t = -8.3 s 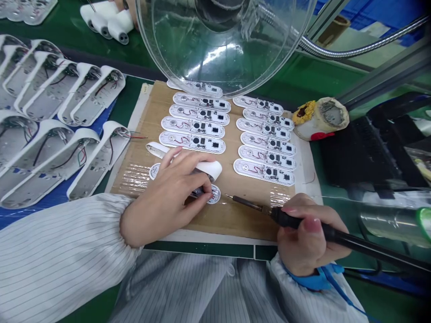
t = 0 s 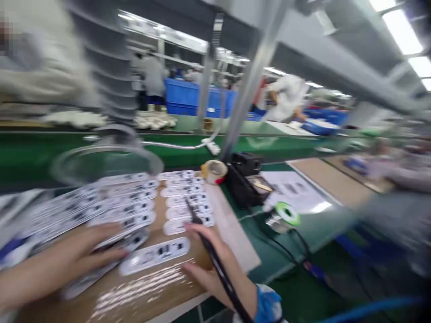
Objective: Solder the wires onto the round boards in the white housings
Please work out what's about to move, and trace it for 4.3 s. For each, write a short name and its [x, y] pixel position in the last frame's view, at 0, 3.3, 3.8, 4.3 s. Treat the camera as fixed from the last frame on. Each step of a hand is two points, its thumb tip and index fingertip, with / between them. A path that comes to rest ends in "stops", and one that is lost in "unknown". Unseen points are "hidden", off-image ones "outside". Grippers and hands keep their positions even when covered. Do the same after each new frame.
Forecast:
black soldering iron: [214, 257] hidden hidden [163, 276]
white housing with wires: hidden hidden [114, 286] [123, 311]
white oval circuit board: [108, 263] [45, 276] [18, 272] [18, 272]
left hand: [135, 244]/[133, 234] [7, 307]/[25, 277] [84, 273]/[95, 247] [103, 286]/[124, 280]

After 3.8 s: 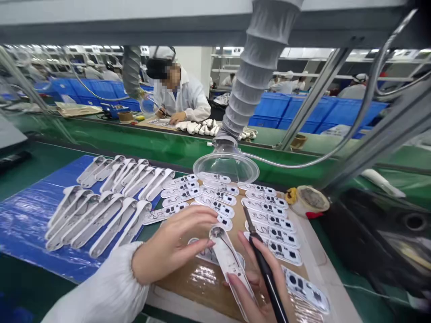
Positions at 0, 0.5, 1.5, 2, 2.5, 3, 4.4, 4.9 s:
black soldering iron: hidden [262, 287] [273, 290] [276, 294] [255, 282] [255, 279] hidden [291, 294]
white housing with wires: [230, 265] [229, 288] [203, 310] [167, 294] [201, 227] [204, 237] stops
white oval circuit board: [207, 251] [207, 251] [207, 251] [207, 251] [206, 276] [203, 277] [193, 276] [190, 275]
left hand: [211, 239]/[218, 225] [220, 257]/[226, 263] [217, 264]/[224, 270] [200, 263]/[208, 274] [226, 244]/[230, 245] [224, 255]/[226, 264] stops

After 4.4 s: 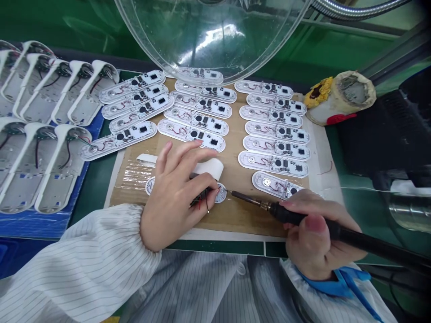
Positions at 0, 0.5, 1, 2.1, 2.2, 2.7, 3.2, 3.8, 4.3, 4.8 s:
black soldering iron: hidden [309, 218] [332, 233] [325, 201] [327, 205] [306, 218] [329, 219] [313, 225] [302, 223] [399, 210]
white oval circuit board: [187, 189] [187, 191] [188, 191] [181, 189] stops
left hand: [212, 184]/[213, 193] [212, 182]/[215, 190] [216, 183]/[214, 188] [205, 192]/[208, 195] [207, 191]/[209, 195] [207, 188]/[210, 194] [201, 192]/[212, 196] [207, 195]/[209, 199] [204, 193]/[205, 200] [198, 198]/[208, 196]

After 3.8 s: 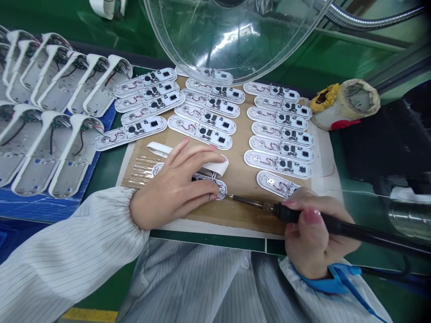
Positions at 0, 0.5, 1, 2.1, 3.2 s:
black soldering iron: [317, 221] [306, 218] [399, 210] [346, 214] [310, 221]
left hand: [213, 189]/[215, 194] [210, 188]/[211, 194] [204, 192]/[215, 190] [214, 188]/[221, 191] [210, 184]/[211, 191]
right hand: [300, 203]/[285, 207] [283, 203]/[274, 205] [418, 198]/[371, 202] [335, 196]/[312, 197] [282, 204]/[272, 205]

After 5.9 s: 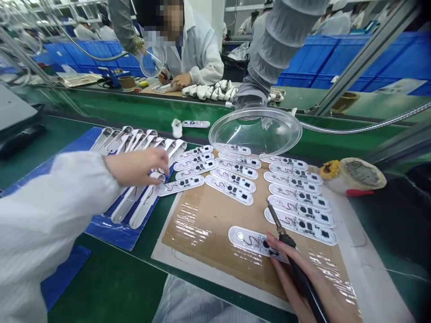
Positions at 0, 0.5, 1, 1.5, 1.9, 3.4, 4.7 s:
black soldering iron: hidden hidden [333, 260] [319, 272] [307, 284] [354, 291] [336, 289]
white oval circuit board: [181, 185] [204, 230] [211, 223] [160, 189] stops
white oval circuit board: hidden [264, 244] [264, 244] [264, 244] [264, 244] [225, 234] [225, 235]
white housing with wires: [147, 199] [211, 217] [281, 233] [263, 256] [254, 262] [224, 212] [225, 211]
left hand: [174, 168]/[167, 170] [186, 196]/[194, 192] [232, 248]/[234, 215] [222, 225]/[237, 217] [243, 239]/[258, 245] [246, 235]/[248, 242] [249, 236]/[248, 240]

